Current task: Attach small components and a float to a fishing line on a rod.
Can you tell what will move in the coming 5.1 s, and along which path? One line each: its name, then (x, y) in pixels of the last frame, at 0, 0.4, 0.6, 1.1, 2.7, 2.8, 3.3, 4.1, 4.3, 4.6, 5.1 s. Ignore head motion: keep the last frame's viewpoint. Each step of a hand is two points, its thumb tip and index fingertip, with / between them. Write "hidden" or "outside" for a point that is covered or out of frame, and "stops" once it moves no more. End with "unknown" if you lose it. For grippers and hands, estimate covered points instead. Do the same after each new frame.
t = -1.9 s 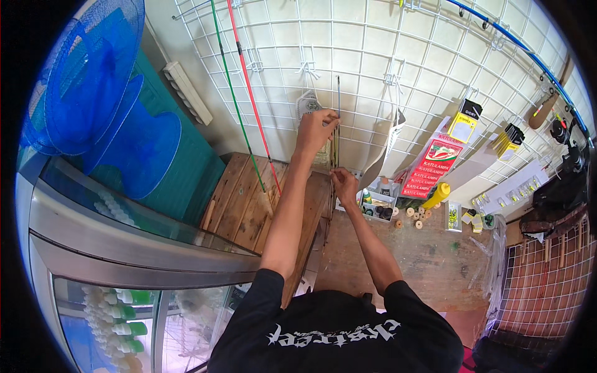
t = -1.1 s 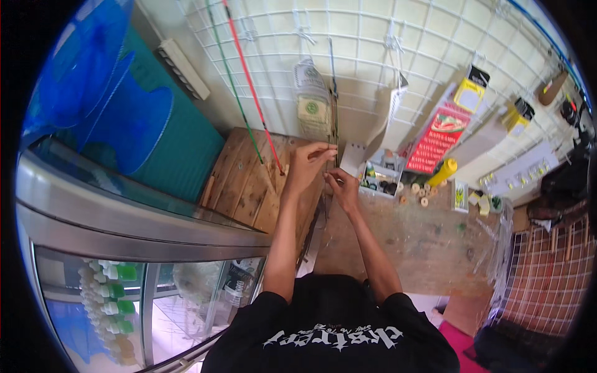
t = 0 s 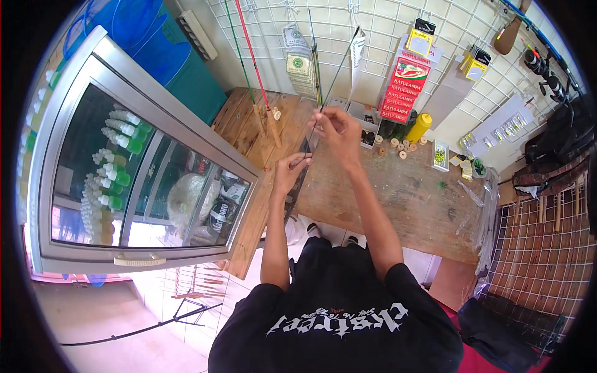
green fishing rod with wooden handle: (316, 122) (344, 127) (329, 115) (327, 135) (444, 128) (444, 124) (449, 109) (451, 103) stops
small wooden spool of fishing line: hidden hidden hidden hidden hidden hidden (399, 156) (395, 153) (393, 154) (409, 166) (408, 176)
left hand: (310, 164)/(310, 157) (310, 170)/(311, 164) (311, 169)/(312, 163) (310, 159)/(310, 148) (394, 175)/(396, 172) (394, 175)/(395, 170) (393, 183)/(391, 174) (365, 179)/(368, 177) (372, 175)/(371, 170) (403, 180)/(401, 167) (403, 188)/(405, 169)
right hand: (320, 116)/(317, 114) (365, 92)/(360, 88) (369, 96)/(370, 80) (306, 191)/(304, 173) (417, 130)/(418, 117) (420, 132)/(419, 121) (398, 164)/(399, 157) (386, 158)/(389, 148) (392, 161)/(397, 151) (408, 174)/(414, 160) (410, 186)/(411, 170)

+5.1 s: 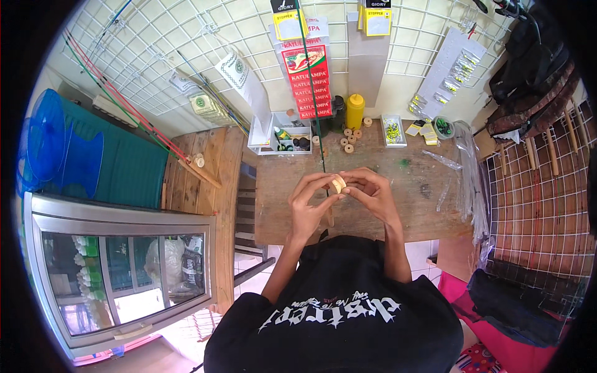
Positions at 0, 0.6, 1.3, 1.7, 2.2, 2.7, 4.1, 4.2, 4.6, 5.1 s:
small wooden spool of fishing line: (338, 184) (329, 181) (335, 184) (338, 191) (334, 191) (331, 185) (334, 198) (328, 197) (289, 197) (245, 213)
left hand: (340, 197)/(332, 177) (331, 192)/(311, 169) (335, 194)/(329, 176) (335, 202)/(336, 188) (337, 206)/(332, 183) (335, 200)/(330, 180) (338, 209)/(330, 190) (333, 208)/(324, 189) (290, 204)/(285, 192) (246, 217)/(239, 207)
right hand: (346, 192)/(341, 174) (343, 187)/(345, 176) (350, 189)/(353, 182) (350, 190)/(351, 180) (352, 200)/(350, 203) (368, 181)/(366, 186) (348, 195)/(344, 188) (354, 191)/(350, 189) (405, 176)/(399, 179) (466, 175)/(461, 174)

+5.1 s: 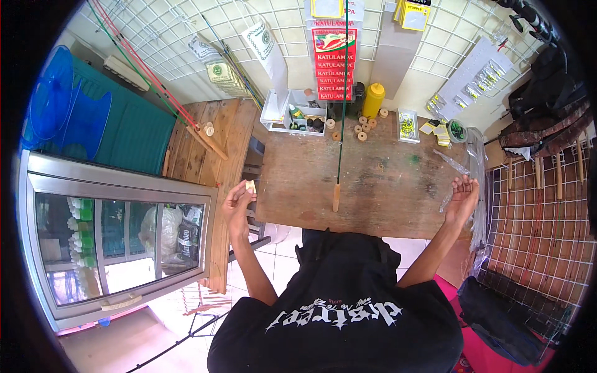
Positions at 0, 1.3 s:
small wooden spool of fishing line: (250, 187) (304, 180)
left hand: (251, 192)/(245, 182) (304, 190)/(305, 170)
right hand: (474, 180)/(470, 180) (347, 191)/(344, 185)

